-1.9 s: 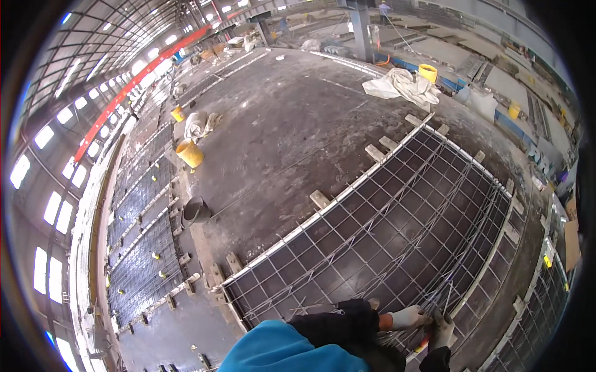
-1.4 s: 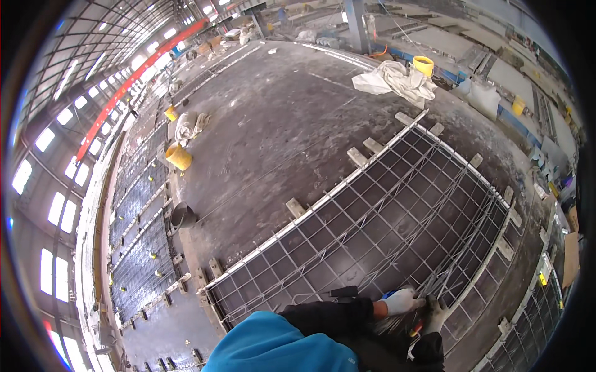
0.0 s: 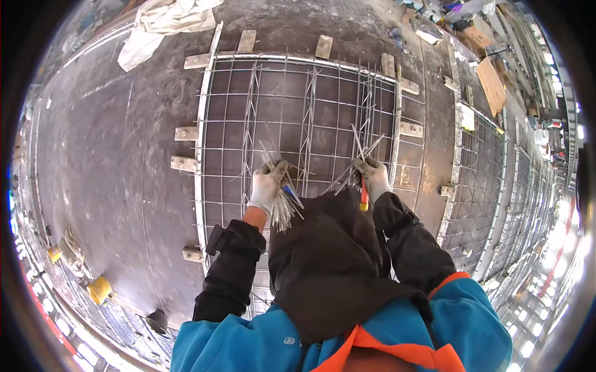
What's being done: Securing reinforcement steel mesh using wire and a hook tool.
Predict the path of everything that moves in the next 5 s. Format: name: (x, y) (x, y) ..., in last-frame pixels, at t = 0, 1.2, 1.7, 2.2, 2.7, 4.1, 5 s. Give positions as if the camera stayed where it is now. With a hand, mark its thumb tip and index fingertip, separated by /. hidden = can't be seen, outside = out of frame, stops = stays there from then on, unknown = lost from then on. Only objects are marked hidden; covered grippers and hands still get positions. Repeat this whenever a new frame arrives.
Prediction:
orange-handled tying hook: (362, 169) (328, 131) (288, 114) (257, 98) (288, 53) (261, 99) (265, 108)
bundle of tie wires: (279, 193) (310, 162) (275, 157) (274, 138) (285, 104) (290, 121) (289, 126)
short steel rod: (359, 162) (307, 130) hidden hidden hidden (265, 135) (265, 135)
short steel rod: (356, 169) (321, 140) hidden hidden hidden (261, 125) (261, 125)
left hand: (285, 164)/(288, 167) (306, 138)/(306, 141) (276, 132)/(278, 139) (279, 112)/(283, 119) (281, 90)/(279, 95) (278, 112)/(281, 110) (279, 116)/(283, 115)
right hand: (359, 159)/(356, 161) (326, 138)/(325, 139) (287, 119)/(285, 119) (259, 103)/(262, 105) (287, 55)/(290, 55) (262, 106)/(260, 105) (267, 111)/(267, 112)

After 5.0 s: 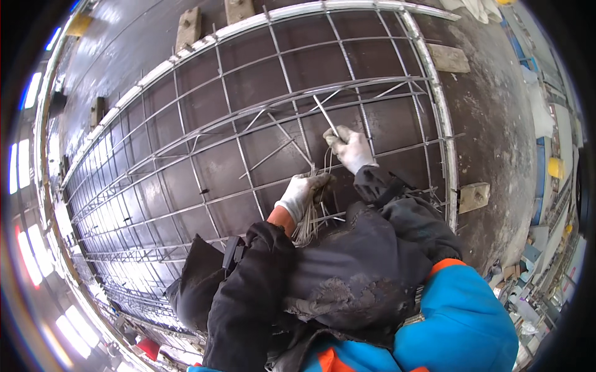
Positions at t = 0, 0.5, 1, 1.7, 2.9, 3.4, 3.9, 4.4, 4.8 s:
orange-handled tying hook: (334, 131) (334, 123) (335, 123) (384, 114) (358, 132) (368, 137) (388, 132) (311, 155) (340, 168)
bundle of tie wires: (310, 203) (279, 174) (269, 174) (329, 163) (322, 123) (265, 170) (258, 176) (260, 173) (261, 171)
short steel rod: (265, 159) (265, 159) (265, 159) (265, 159) (265, 159) (265, 159) (265, 159) (265, 159) (278, 147)
short steel rod: (290, 139) (290, 139) (290, 139) (290, 139) (290, 139) (290, 139) (290, 139) (290, 139) (320, 155)
single tie wire: (328, 162) (283, 129) (269, 132) (334, 115) (337, 94) (329, 100) stops
left hand: (326, 172)/(332, 179) (284, 147)/(286, 152) (274, 142)/(277, 148) (333, 141)/(329, 143) (331, 96)/(322, 103) (269, 140)/(265, 148) (260, 165)/(254, 157) (261, 163)/(259, 153) (266, 159)/(264, 149)
right hand: (329, 139)/(328, 137) (328, 115)/(321, 119) (329, 111)/(323, 116) (379, 103)/(370, 107) (360, 138)/(364, 137) (365, 129)/(359, 132) (377, 123)/(372, 128) (308, 161)/(314, 153) (342, 171)/(344, 167)

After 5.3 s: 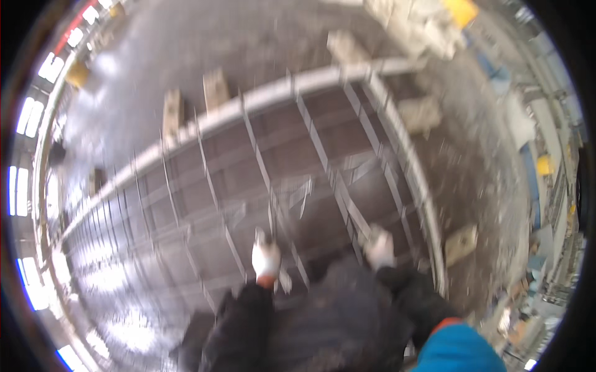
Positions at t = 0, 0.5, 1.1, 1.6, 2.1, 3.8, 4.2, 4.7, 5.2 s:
orange-handled tying hook: (365, 231) (357, 236) (349, 209) (347, 197) (347, 197) (324, 218) (340, 212) (325, 222) (318, 221)
bundle of tie wires: (271, 259) (276, 239) (281, 229) (281, 231) (287, 270) (286, 261) (272, 263) (279, 270) (279, 278)
short steel rod: (272, 223) (278, 205) (280, 191) (278, 201) (277, 235) stops
short steel rod: (352, 223) (349, 226) (341, 205) (337, 196) (336, 196) (333, 203) stops
single tie wire: hidden hidden hidden hidden hidden hidden (305, 237) (298, 250) (298, 253)
left hand: (276, 241)/(262, 230) (278, 218)/(274, 221) (282, 208)/(274, 212) (285, 209)/(277, 213) (286, 248)/(281, 252) (302, 252)/(296, 249) (282, 250)/(275, 251) (290, 245)/(289, 243) (297, 254)/(297, 256)
right hand: (362, 237)/(365, 233) (357, 243)/(359, 238) (344, 211)/(348, 210) (343, 199)/(348, 201) (340, 201)/(346, 201) (311, 222)/(314, 228) (327, 213)/(325, 214) (314, 220)/(314, 224) (308, 218)/(308, 222)

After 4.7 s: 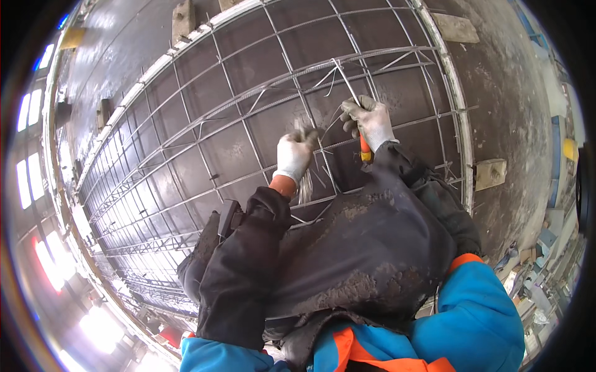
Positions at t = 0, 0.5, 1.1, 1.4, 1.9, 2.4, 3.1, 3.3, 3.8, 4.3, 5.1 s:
orange-handled tying hook: (359, 107) (351, 105) (350, 104) (351, 111) (346, 116) (339, 115) (328, 116) (335, 85) (215, 171) hidden hidden
bundle of tie wires: (303, 163) (302, 172) (301, 169) (279, 170) (281, 131) (285, 111) (282, 116) (249, 124) (200, 241) outside hidden
single tie wire: (328, 130) (328, 132) (325, 128) (298, 147) (292, 114) (297, 96) (269, 69) (269, 69) hidden hidden hidden
left hand: (317, 133)/(316, 133) (324, 143)/(325, 148) (324, 142)/(323, 144) (297, 148)/(294, 151) (287, 123)/(281, 124) (296, 104)/(289, 100) (288, 108)/(280, 104) (261, 101)/(255, 106) (227, 235)/(219, 205) unknown
right hand: (347, 103)/(346, 109) (340, 101)/(340, 106) (341, 97)/(339, 102) (340, 111)/(340, 115) (341, 109)/(334, 115) (332, 110)/(330, 120) (335, 123)/(341, 119) (329, 92)/(334, 91) (187, 182)/(205, 188) unknown

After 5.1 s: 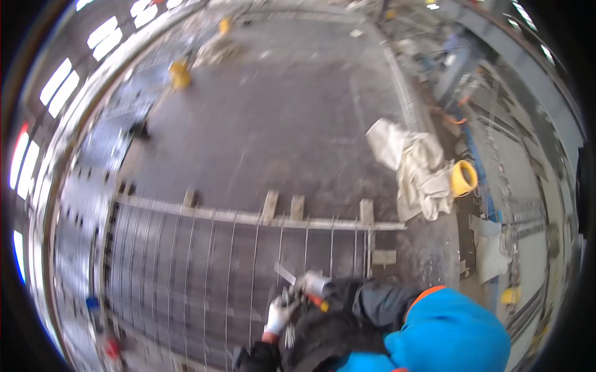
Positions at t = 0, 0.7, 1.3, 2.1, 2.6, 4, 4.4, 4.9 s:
orange-handled tying hook: (302, 286) (278, 276) (270, 236) (307, 218) (297, 222) (291, 252) stops
bundle of tie wires: (288, 314) (276, 306) (289, 274) (353, 235) (353, 247) (320, 257) stops
single tie wire: hidden hidden hidden (323, 230) (326, 258) (310, 261) stops
left hand: (299, 302)/(296, 297) (281, 295)/(282, 298) (279, 265)/(281, 263) (335, 231)/(336, 227) (337, 251)/(336, 248) (313, 259)/(314, 258) stops
right hand: (297, 294)/(293, 294) (271, 278)/(272, 281) (271, 241)/(275, 240) (308, 224)/(311, 223) (301, 221)/(302, 225) (294, 253)/(294, 251) (296, 259)/(299, 258) (294, 260)/(298, 258)

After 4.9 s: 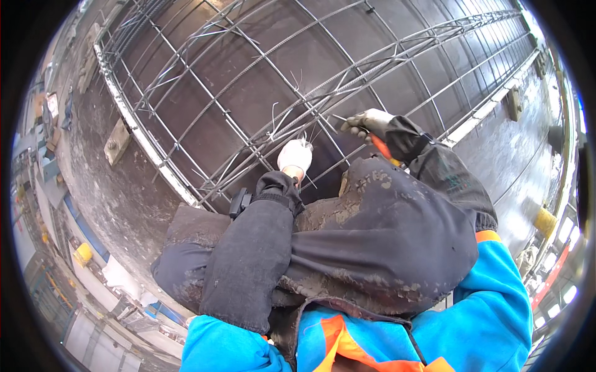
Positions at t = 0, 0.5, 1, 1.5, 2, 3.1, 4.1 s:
orange-handled tying hook: (365, 133) (343, 141) (349, 139) (364, 140) (341, 111) (338, 67) (219, 7)
bundle of tie wires: (302, 158) (311, 158) (311, 144) (314, 146) (306, 143) (278, 147) (157, 109)
single tie wire: (313, 135) (318, 128) (322, 129) (327, 130) hidden hidden hidden
left hand: (310, 146)/(308, 147) (321, 137)/(321, 139) (318, 127)/(311, 130) (325, 129)/(317, 132) (323, 134)/(319, 129) (280, 132)/(278, 132) (170, 69)/(188, 72)
right hand: (350, 120)/(344, 130) (340, 137)/(334, 145) (361, 146)/(362, 140) (374, 144)/(377, 145) (331, 118)/(331, 122) (316, 56)/(317, 66) (196, 22)/(208, 26)

